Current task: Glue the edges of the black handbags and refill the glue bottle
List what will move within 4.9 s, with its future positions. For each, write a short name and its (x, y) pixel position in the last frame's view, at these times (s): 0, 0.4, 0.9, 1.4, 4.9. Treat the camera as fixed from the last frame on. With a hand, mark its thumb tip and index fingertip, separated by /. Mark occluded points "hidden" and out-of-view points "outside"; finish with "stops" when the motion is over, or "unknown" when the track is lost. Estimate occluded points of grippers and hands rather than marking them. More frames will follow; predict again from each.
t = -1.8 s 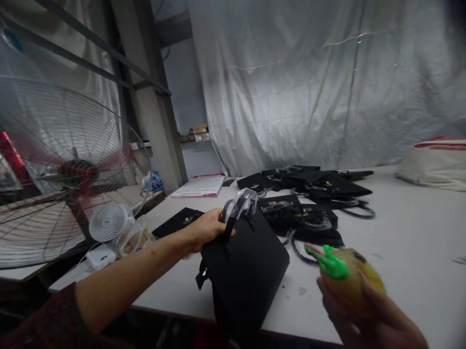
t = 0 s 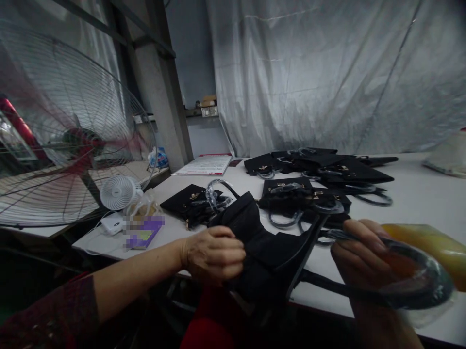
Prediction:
black handbag: (266, 257) (256, 251) (250, 268) (251, 262) (289, 250)
yellow glue bottle with green nozzle: (422, 250) (390, 222) (317, 196) (319, 199) (441, 248)
left hand: (226, 270)/(237, 274) (234, 240)/(223, 246) (231, 279)/(241, 276) unknown
right hand: (377, 239)/(388, 241) (380, 230)/(357, 212) (312, 198)/(302, 195) (313, 200)/(305, 195) (426, 234)/(389, 219)

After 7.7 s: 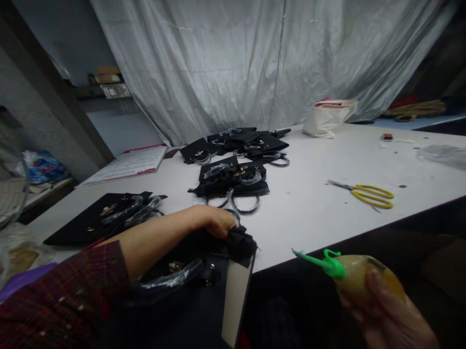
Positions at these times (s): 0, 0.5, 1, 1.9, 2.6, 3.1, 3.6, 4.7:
yellow glue bottle with green nozzle: (364, 279) (305, 255) (298, 249) (291, 256) (300, 273) (293, 269) (293, 262) (293, 253)
right hand: (360, 274)/(356, 265) (301, 252)/(309, 248) (294, 249)/(295, 248) (293, 259)/(293, 263) (301, 268)/(296, 269) (296, 272)/(291, 275) (297, 268)/(293, 268) (297, 255)/(293, 254)

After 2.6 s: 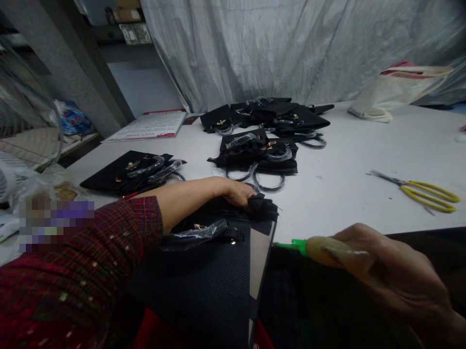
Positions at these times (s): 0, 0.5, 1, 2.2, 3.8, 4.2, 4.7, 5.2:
yellow glue bottle with green nozzle: (336, 255) (327, 250) (326, 244) (326, 235) (335, 294) (328, 287) hidden hidden
right hand: (339, 251)/(332, 251) (329, 253)/(325, 255) (329, 250)/(324, 249) (331, 237)/(326, 236) (333, 286)/(327, 287) (334, 295)/(324, 291) unknown

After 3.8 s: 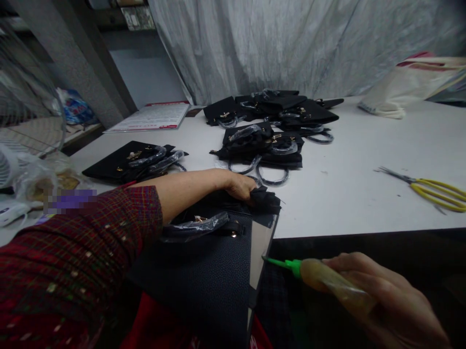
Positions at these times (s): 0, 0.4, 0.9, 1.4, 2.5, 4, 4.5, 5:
yellow glue bottle with green nozzle: (335, 285) (329, 278) hidden hidden (331, 316) (341, 331) outside (349, 336)

